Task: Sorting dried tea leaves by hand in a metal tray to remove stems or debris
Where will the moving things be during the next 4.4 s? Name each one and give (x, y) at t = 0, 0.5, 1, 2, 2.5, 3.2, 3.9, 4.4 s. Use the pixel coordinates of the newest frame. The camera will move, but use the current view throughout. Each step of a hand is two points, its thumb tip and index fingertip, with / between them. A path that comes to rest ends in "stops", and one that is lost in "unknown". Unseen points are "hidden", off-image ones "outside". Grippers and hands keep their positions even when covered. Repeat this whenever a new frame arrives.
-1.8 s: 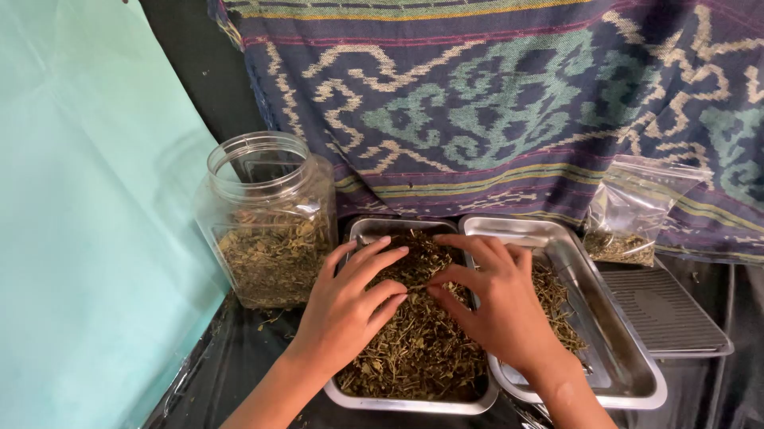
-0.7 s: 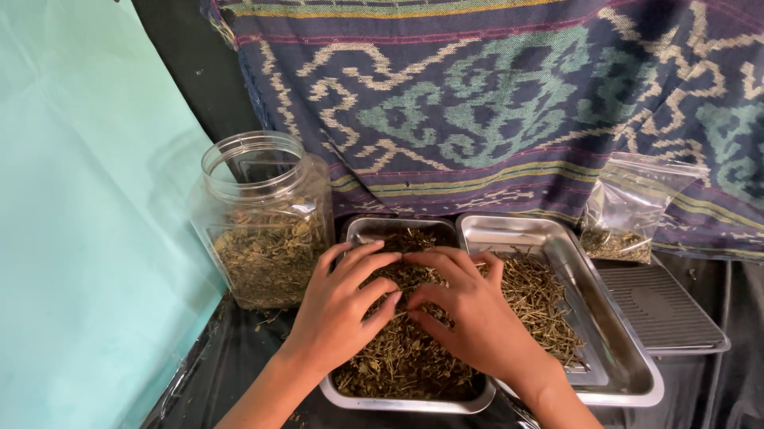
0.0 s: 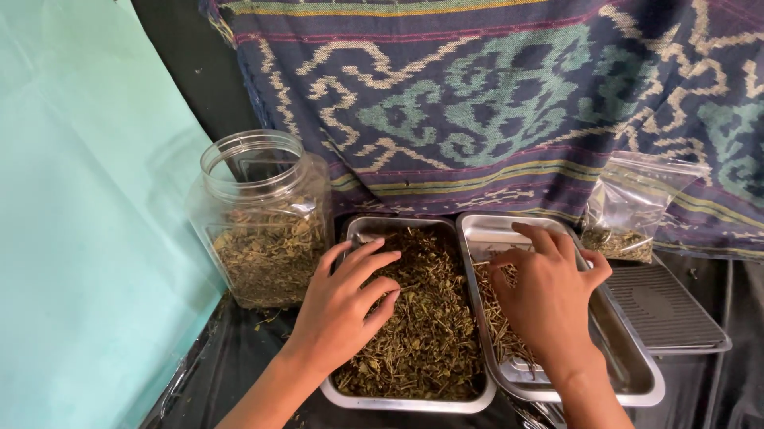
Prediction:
left hand: (396, 295)/(396, 293) (396, 293)/(396, 290) (393, 290)/(393, 288) (391, 291)/(390, 292) (391, 291)/(389, 292) (375, 277)/(377, 277) (390, 289)/(392, 286) (395, 295)/(395, 296)
right hand: (500, 271)/(493, 270) (443, 328)/(449, 335) (444, 303)/(444, 310) (460, 298)/(458, 303) (443, 321)/(451, 315) (497, 272)/(508, 281) (422, 327)/(427, 326) (432, 310)/(430, 312)

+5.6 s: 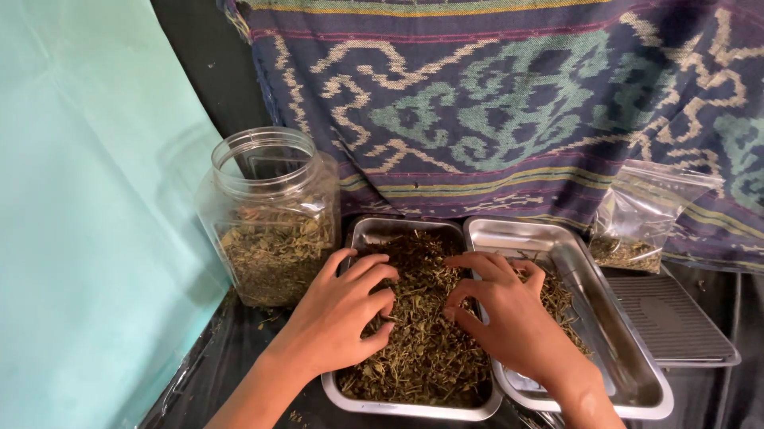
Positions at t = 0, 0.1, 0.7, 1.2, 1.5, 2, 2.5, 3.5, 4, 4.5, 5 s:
left hand: (392, 324)/(381, 317) (391, 318)/(384, 314) (392, 289)/(389, 280) (391, 290)/(390, 287) (405, 296)/(406, 290) (396, 294)/(398, 290) (398, 296)/(400, 292) (417, 316)/(410, 313) (417, 312)/(415, 310) (415, 307)/(416, 296) (401, 297)/(403, 294)
right hand: (446, 312)/(450, 320) (443, 316)/(446, 322) (453, 309)/(453, 313) (486, 285)/(490, 279) (417, 313)/(414, 297) (492, 291)/(493, 287) (440, 329)/(439, 320) (434, 310)/(438, 311) (431, 312)/(429, 309) (433, 310)/(435, 305) (486, 287)/(492, 272)

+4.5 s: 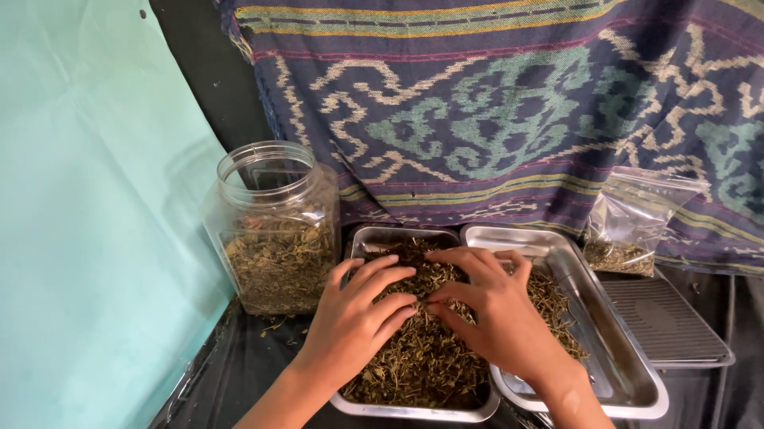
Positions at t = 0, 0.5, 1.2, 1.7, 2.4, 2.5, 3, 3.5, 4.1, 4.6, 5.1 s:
left hand: (412, 311)/(413, 300) (399, 302)/(401, 299) (394, 299)/(395, 295) (398, 303)/(398, 302) (398, 302)/(398, 300) (398, 302)/(398, 301) (398, 303)/(398, 302) (399, 304)/(399, 304) (398, 305)/(398, 307) (399, 306)/(399, 308) (411, 310)/(409, 307)
right hand: (429, 314)/(431, 308) (481, 291)/(486, 276) (429, 362)/(425, 296) (448, 355)/(447, 314) (435, 303)/(442, 306) (436, 310)/(445, 314) (439, 331)/(442, 334) (492, 290)/(486, 295) (466, 310)/(459, 290) (475, 292)/(468, 288) (426, 306)/(424, 304)

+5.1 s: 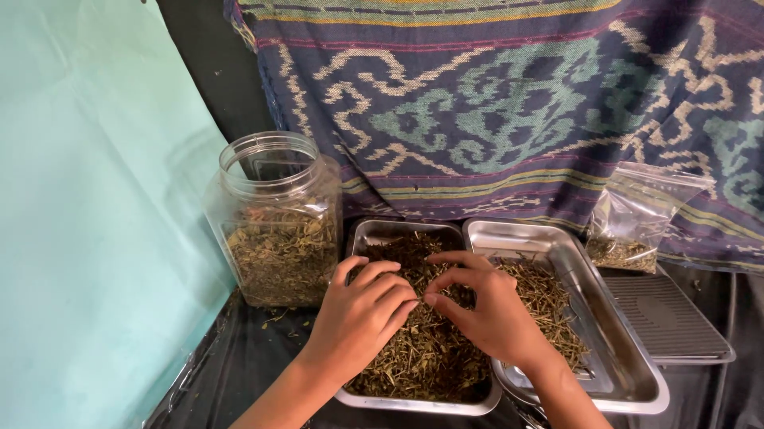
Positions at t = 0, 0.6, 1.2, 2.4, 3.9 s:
left hand: (413, 302)/(412, 299) (412, 299)/(410, 293) (411, 304)/(409, 301) (374, 281)/(395, 264) (411, 306)/(411, 303)
right hand: (429, 298)/(426, 297) (434, 296)/(429, 294) (441, 288)/(442, 289) (442, 294)/(440, 295) (458, 326)/(467, 325)

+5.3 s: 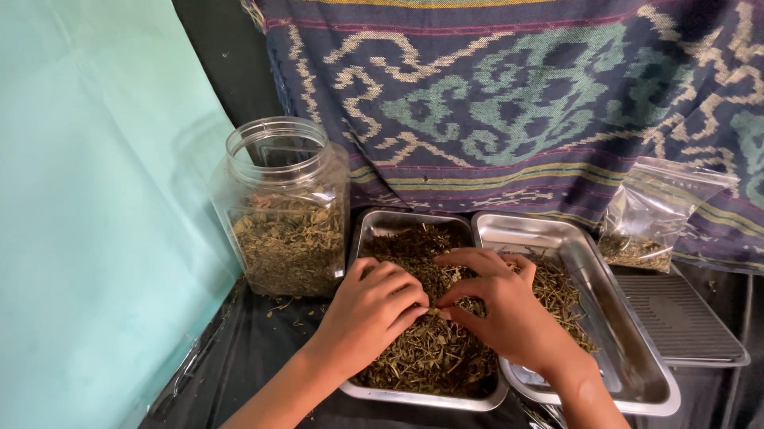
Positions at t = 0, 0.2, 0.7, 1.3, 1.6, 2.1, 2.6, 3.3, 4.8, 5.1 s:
small dried tea leaf: hidden hidden hidden (426, 304) (415, 269) (307, 124) hidden hidden hidden hidden
left hand: (423, 307)/(424, 303) (422, 306)/(422, 301) (422, 313)/(423, 306) (419, 306)/(419, 297) (410, 278)/(414, 263) (302, 128)/(297, 128) (410, 233)/(407, 223) (423, 293)/(420, 282) (412, 289)/(413, 280) (417, 294)/(417, 288)
right hand: (441, 316)/(439, 320) (434, 322)/(436, 316) (443, 307)/(444, 309) (438, 315)/(433, 296) (438, 312)/(435, 297) (440, 311)/(439, 299) (434, 304)/(440, 302) (440, 291)/(436, 286) (430, 326)/(426, 311) (440, 303)/(427, 295)

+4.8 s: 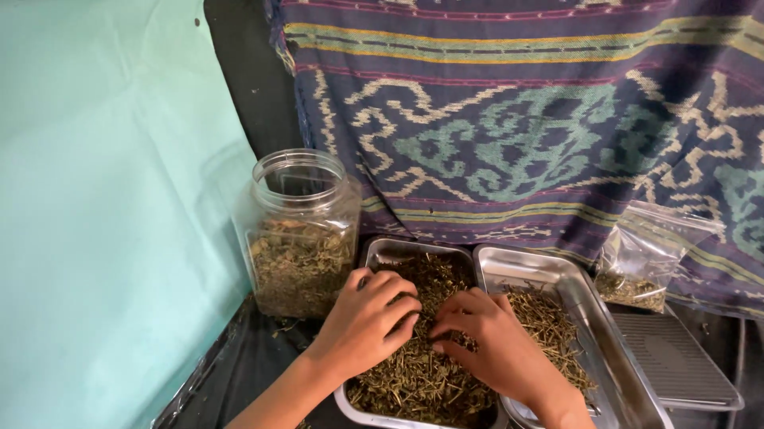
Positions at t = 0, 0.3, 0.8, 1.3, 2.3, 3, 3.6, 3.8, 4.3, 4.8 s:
left hand: (417, 317)/(417, 308) (421, 322)/(421, 316) (410, 309)/(408, 306) (408, 306)/(406, 303) (426, 342)/(420, 331) (423, 338)/(417, 334) (421, 336)/(417, 333) (421, 337)/(417, 334) (412, 310)/(412, 308) (411, 309)/(412, 310)
right hand: (432, 354)/(429, 339) (442, 332)/(430, 323) (445, 312)/(445, 305) (441, 322)/(440, 314) (472, 297)/(467, 295) (518, 368)/(508, 312) (530, 331)/(535, 289) (533, 342)/(524, 322) (512, 358)/(499, 342) (522, 345)/(506, 332)

